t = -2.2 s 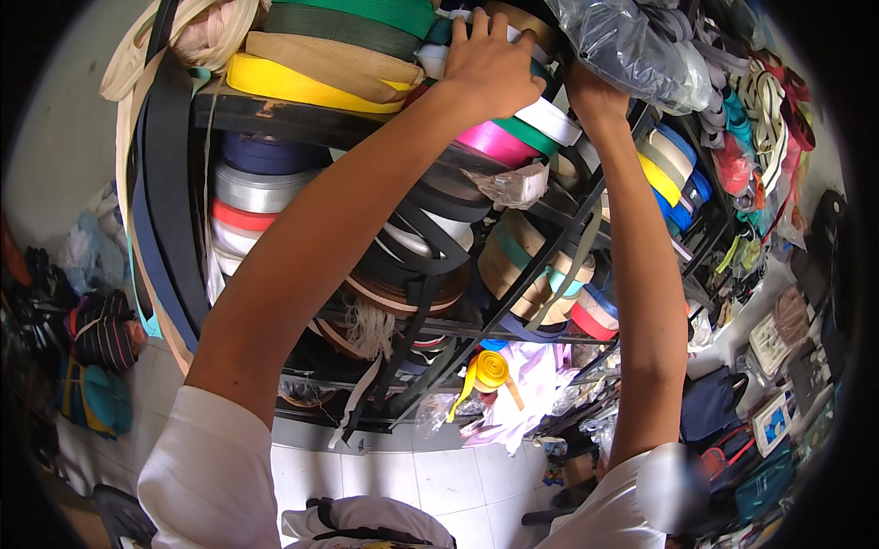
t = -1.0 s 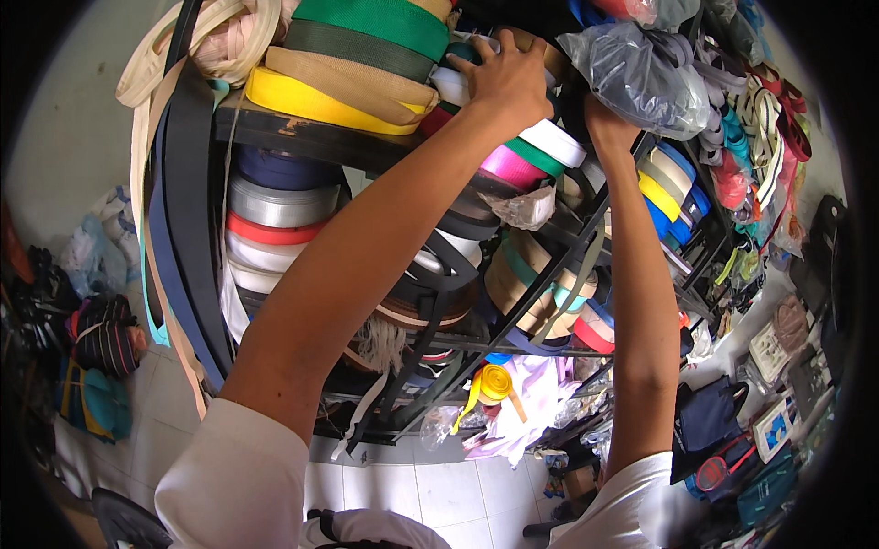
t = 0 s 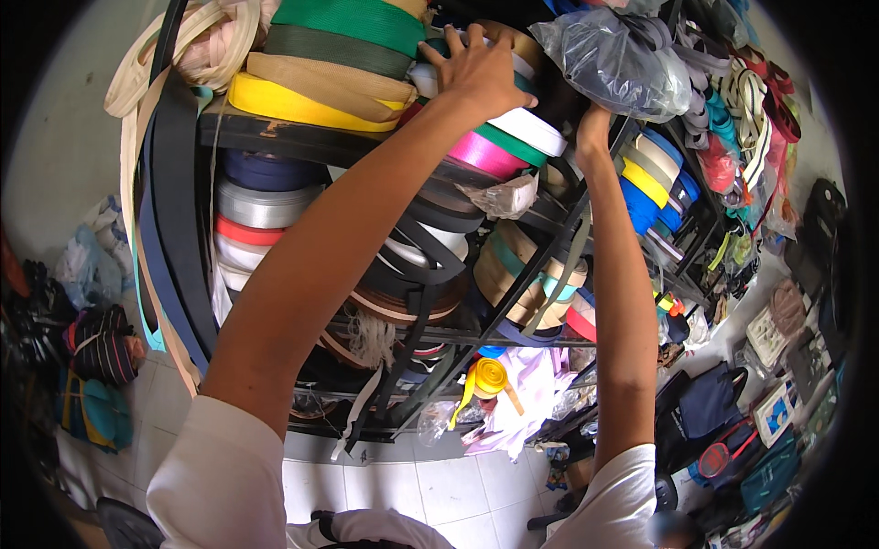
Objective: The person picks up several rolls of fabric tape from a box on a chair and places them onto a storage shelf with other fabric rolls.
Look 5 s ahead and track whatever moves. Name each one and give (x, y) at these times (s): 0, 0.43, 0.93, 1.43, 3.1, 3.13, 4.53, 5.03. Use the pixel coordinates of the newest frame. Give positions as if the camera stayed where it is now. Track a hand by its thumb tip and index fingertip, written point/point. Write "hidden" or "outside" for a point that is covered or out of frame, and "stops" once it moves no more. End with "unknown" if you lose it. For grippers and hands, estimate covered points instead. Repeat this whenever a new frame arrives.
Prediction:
left hand: (525, 96)/(504, 36) (489, 58)/(482, 37) (208, 335)/(208, 311) outside outside outside outside outside
right hand: (597, 81)/(582, 73) (610, 120)/(603, 113) (284, 348)/(281, 337) outside outside outside outside outside

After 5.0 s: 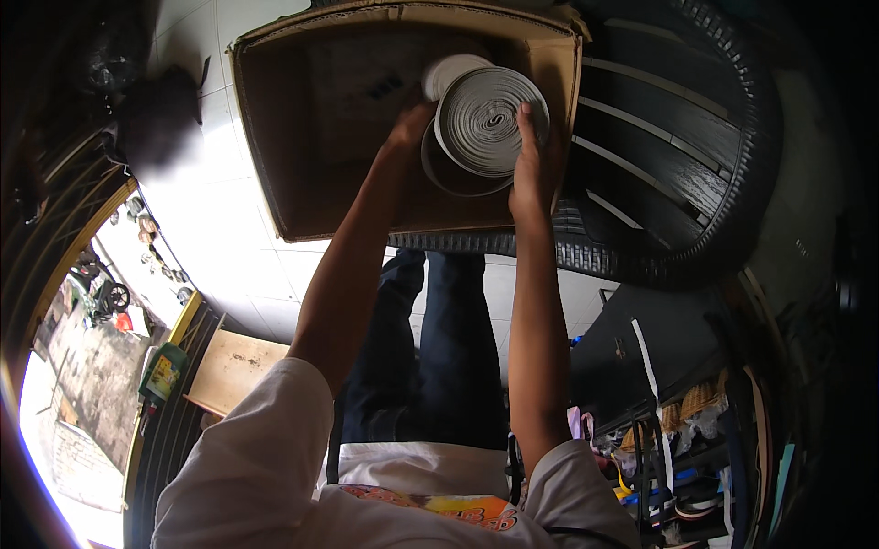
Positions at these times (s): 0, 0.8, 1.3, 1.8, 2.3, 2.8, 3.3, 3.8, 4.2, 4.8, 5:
large grey webbing roll: (492, 121) outside outside (549, 526) (580, 517) (585, 536) (539, 545) (513, 543) outside outside outside
white fabric tape roll: (455, 82) (366, 298) (475, 401) (385, 166) (394, 107) (483, 110) stops
left hand: (449, 101)/(447, 86) (361, 334)/(357, 275) (442, 442)/(495, 394) (390, 176)/(368, 150) (385, 93)/(377, 85) (553, 498)/(533, 482) (573, 539)/(568, 535) outside/(538, 539) outside outside outside
right hand: (527, 106)/(539, 105) outside outside (563, 545)/(573, 524) (583, 536)/(589, 515) outside/(586, 532) outside/(536, 542) outside/(520, 548) outside stops

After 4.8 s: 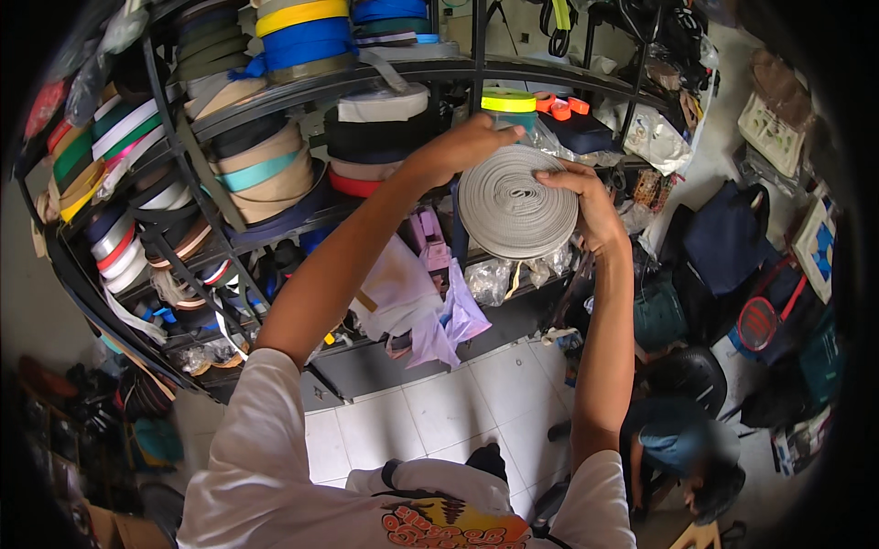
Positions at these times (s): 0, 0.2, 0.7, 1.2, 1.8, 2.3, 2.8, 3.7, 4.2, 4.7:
large grey webbing roll: (518, 202) (555, 180) (564, 142) (558, 75) (494, 45) (479, 51) hidden hidden hidden hidden
left hand: (532, 132)/(504, 140) (591, 128)/(558, 136) (585, 100)/(560, 104) (553, 34)/(528, 45) (549, 74)/(524, 50) (515, 73)/(495, 56) (412, 252)/(395, 242) outside outside outside
right hand: (542, 176)/(530, 169) (578, 156)/(565, 151) (601, 93)/(592, 87) (587, 67)/(578, 64) (513, 31)/(519, 39) (499, 39)/(501, 44) (458, 196)/(452, 195) outside outside outside/(210, 548)

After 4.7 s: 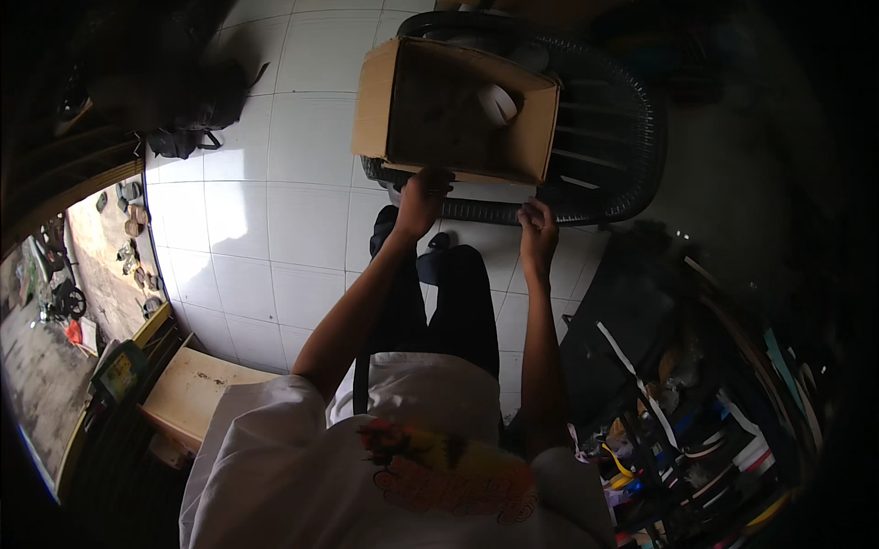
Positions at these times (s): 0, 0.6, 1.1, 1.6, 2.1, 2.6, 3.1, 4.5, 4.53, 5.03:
white fabric tape roll: (496, 104) (489, 101) (491, 126) (486, 122) (487, 120) (547, 134) (673, 394) outside outside outside
left hand: (445, 184)/(444, 174) (465, 127)/(458, 115) (470, 126)/(459, 122) (473, 111)/(464, 109) (465, 106)/(462, 108) (515, 96)/(502, 93) (689, 390)/(685, 342) outside outside outside
right hand: (518, 212)/(526, 202) (488, 119)/(506, 97) (495, 128)/(506, 125) (490, 116)/(497, 114) (495, 115)/(498, 119) (557, 137)/(570, 125) (686, 397)/(706, 371) outside outside outside

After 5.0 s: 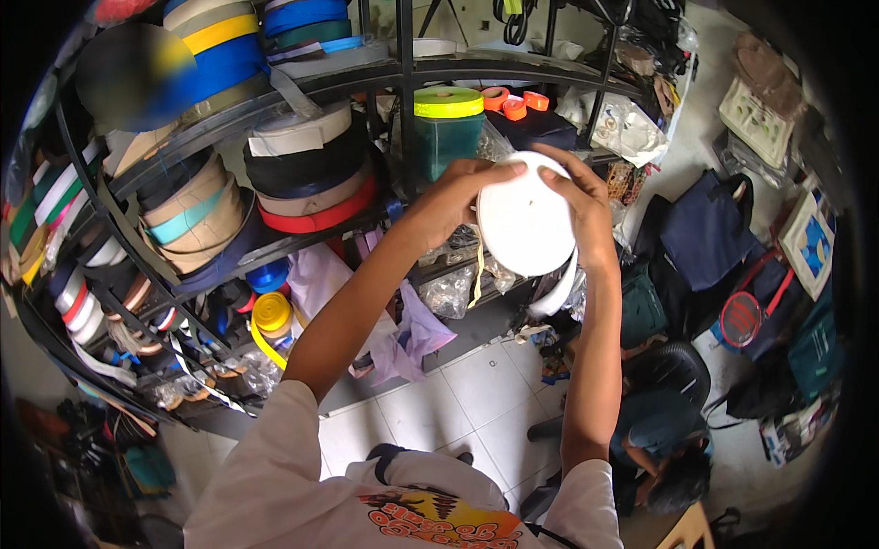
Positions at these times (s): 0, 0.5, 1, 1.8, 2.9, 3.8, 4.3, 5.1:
white fabric tape roll: (527, 213) (546, 124) (488, 27) (429, 40) hidden hidden hidden hidden
left hand: (520, 175)/(521, 180) (535, 100)/(510, 108) (501, 29)/(459, 13) (432, 33)/(393, 22) (172, 530)/(168, 521) outside outside outside
right hand: (546, 172)/(536, 156) (587, 126)/(584, 118) (517, 20)/(511, 22) (418, 8)/(424, 16) (156, 491)/(157, 488) outside outside outside

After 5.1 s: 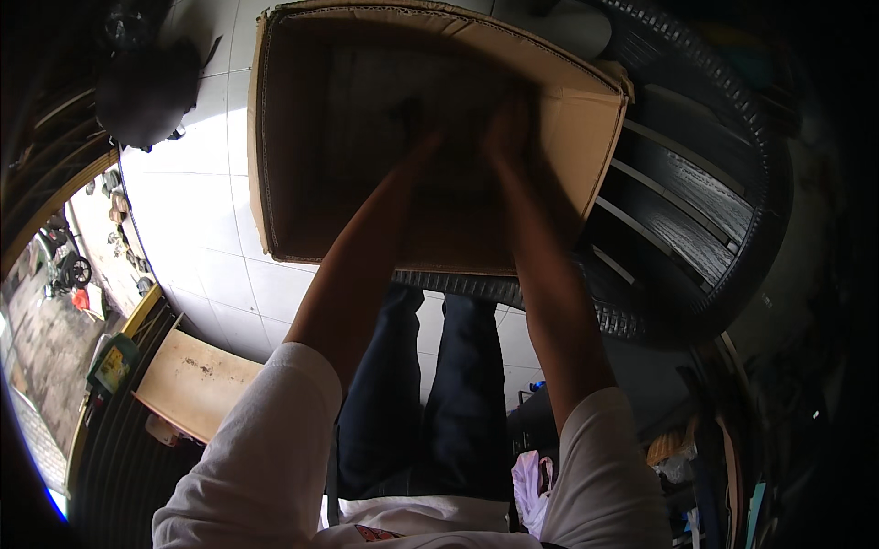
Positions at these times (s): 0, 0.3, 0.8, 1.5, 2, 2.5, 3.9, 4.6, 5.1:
off-white fabric tape roll: (464, 107) (466, 112) (473, 125) outside outside outside outside outside outside
left hand: (447, 112)/(434, 92) (450, 116)/(431, 94) (439, 120)/(428, 106) outside outside outside outside outside outside
right hand: (488, 110)/(502, 86) (480, 114)/(489, 96) (521, 120)/(526, 115) outside outside outside outside outside outside

